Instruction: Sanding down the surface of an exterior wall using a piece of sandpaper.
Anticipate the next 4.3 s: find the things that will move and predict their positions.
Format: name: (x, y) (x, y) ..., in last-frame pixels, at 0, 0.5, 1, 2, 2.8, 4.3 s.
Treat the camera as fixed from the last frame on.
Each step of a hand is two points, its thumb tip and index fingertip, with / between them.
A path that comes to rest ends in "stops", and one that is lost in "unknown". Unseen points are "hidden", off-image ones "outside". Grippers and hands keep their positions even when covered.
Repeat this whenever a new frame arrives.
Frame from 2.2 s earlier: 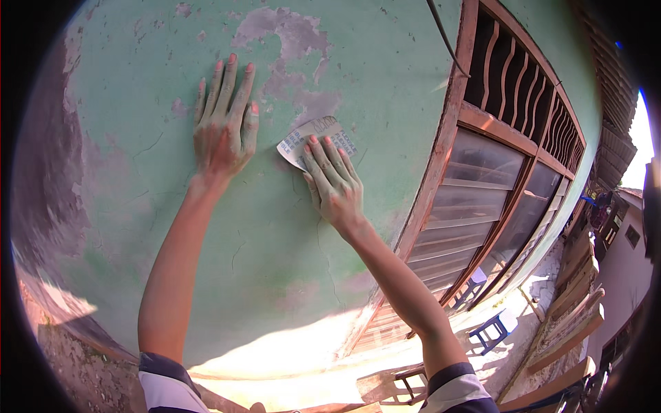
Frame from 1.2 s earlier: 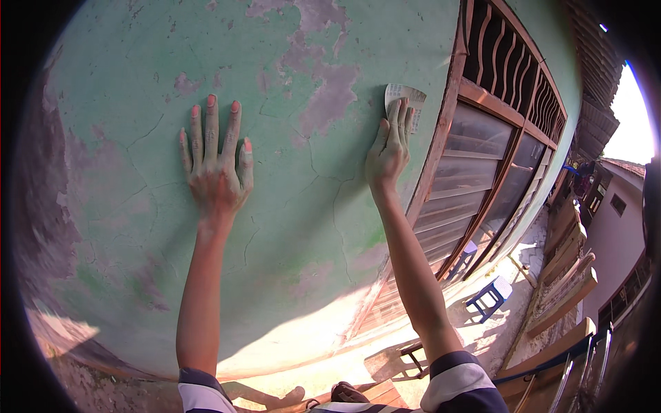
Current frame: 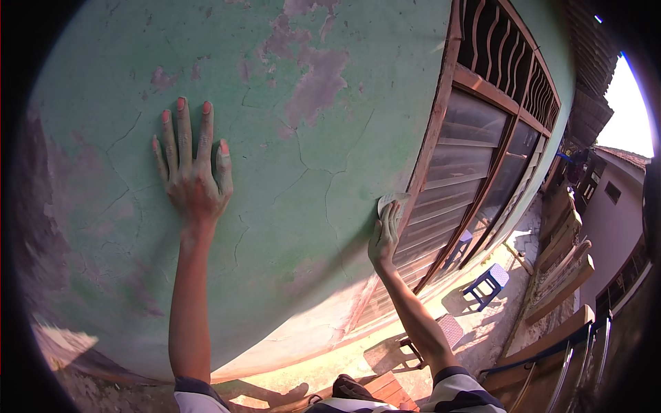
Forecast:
sheet of sandpaper with printed backing: (393, 206) (407, 174) (395, 103) (309, 116) (323, 107) (240, 13)
left hand: (219, 143)/(208, 102) (218, 143)/(205, 102) (267, 133)/(254, 92) (265, 147)/(253, 104) (329, 142)/(338, 98) (255, 34)/(256, 1)
right hand: (382, 215)/(392, 197) (391, 187)/(404, 169) (367, 126)/(381, 102) (309, 138)/(309, 107) (393, 131)/(371, 122) (392, 131)/(373, 141)

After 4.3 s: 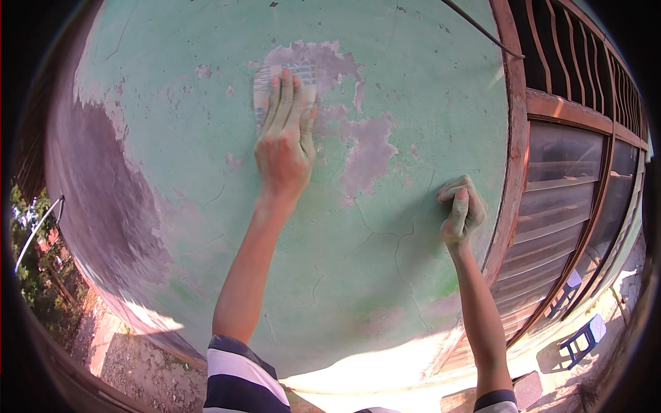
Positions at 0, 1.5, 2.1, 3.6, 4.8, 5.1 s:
sheet of sandpaper with printed backing: (284, 95) (249, 75) (269, 105) (240, 100) (250, 70) (173, 64)
left hand: (304, 111)/(294, 79) (274, 93)/(264, 65) (290, 115)/(279, 87) (246, 111)/(248, 84) (257, 83)/(264, 55) (198, 65)/(196, 48)
right hand: (462, 188)/(446, 199) (341, 66)/(355, 76) (357, 70)/(371, 80) (364, 66)/(380, 76) stops

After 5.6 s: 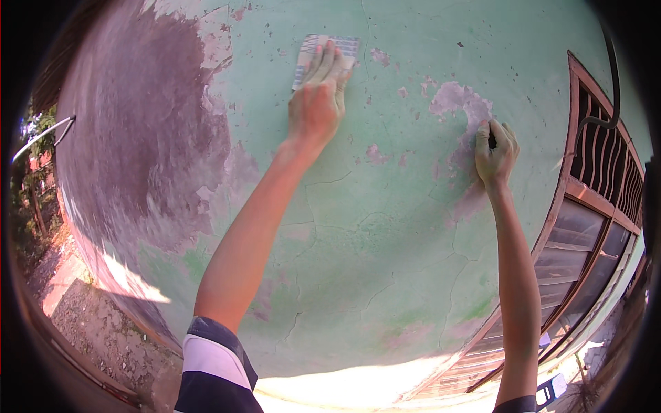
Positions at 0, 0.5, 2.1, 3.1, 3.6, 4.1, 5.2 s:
sheet of sandpaper with printed backing: (325, 62) (292, 105) (225, 107) (236, 128) (233, 119) (221, 94) (267, 182)
left hand: (342, 72)/(337, 50) (298, 110)/(295, 85) (231, 117)/(228, 96) (244, 146)/(242, 121) (241, 134)/(239, 110) (235, 109)/(233, 86) (272, 195)/(272, 170)
right hand: (482, 123)/(486, 136) (399, 102)/(405, 108) (378, 87)/(376, 77) (374, 82)/(375, 71) (375, 80)/(373, 68) (377, 81)/(373, 69) (314, 107)/(307, 85)

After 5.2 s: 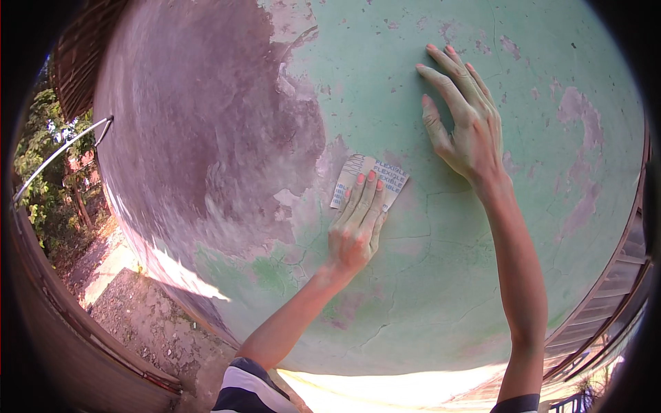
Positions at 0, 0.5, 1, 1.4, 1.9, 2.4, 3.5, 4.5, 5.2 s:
sheet of sandpaper with printed backing: (369, 184) (382, 187) (356, 156) (349, 198) (312, 182) (299, 191) (366, 235) (350, 102) (340, 162)
left hand: (374, 199)/(375, 169) (392, 216)/(392, 185) (371, 181)/(365, 147) (358, 221)/(352, 192) (331, 206)/(323, 179) (311, 212)/(302, 188) (376, 252)/(374, 228) (369, 126)/(364, 90) (355, 175)/(346, 143)

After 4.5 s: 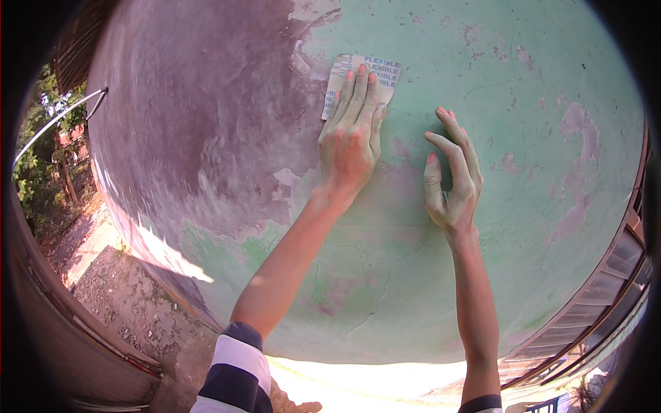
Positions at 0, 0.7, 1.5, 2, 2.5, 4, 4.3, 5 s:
sheet of sandpaper with printed backing: (362, 88) (346, 146) (339, 95) outside outside outside outside outside
left hand: (378, 113)/(377, 78) (359, 160)/(354, 127) (313, 121)/(330, 113) (280, 26)/(279, 2) (272, 25)/(266, 5) (265, 26)/(255, 8) unknown
right hand: (436, 158)/(429, 137) (432, 153)/(428, 138) (337, 138)/(334, 88) outside outside outside outside outside

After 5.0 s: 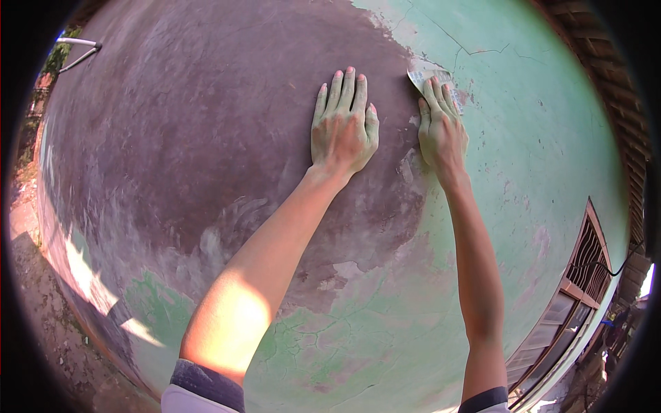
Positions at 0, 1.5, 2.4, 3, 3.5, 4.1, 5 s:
sheet of sandpaper with printed backing: (435, 90) (426, 79) (450, 112) (424, 139) (460, 112) (463, 77) (418, 27)
left hand: (367, 106)/(358, 75) (358, 117)/(353, 79) unknown
right hand: (421, 101)/(424, 82) (413, 83)/(416, 67) (434, 129)/(441, 107) (416, 153)/(422, 128) (447, 123)/(454, 103) (440, 83)/(449, 67) (399, 27)/(405, 18)

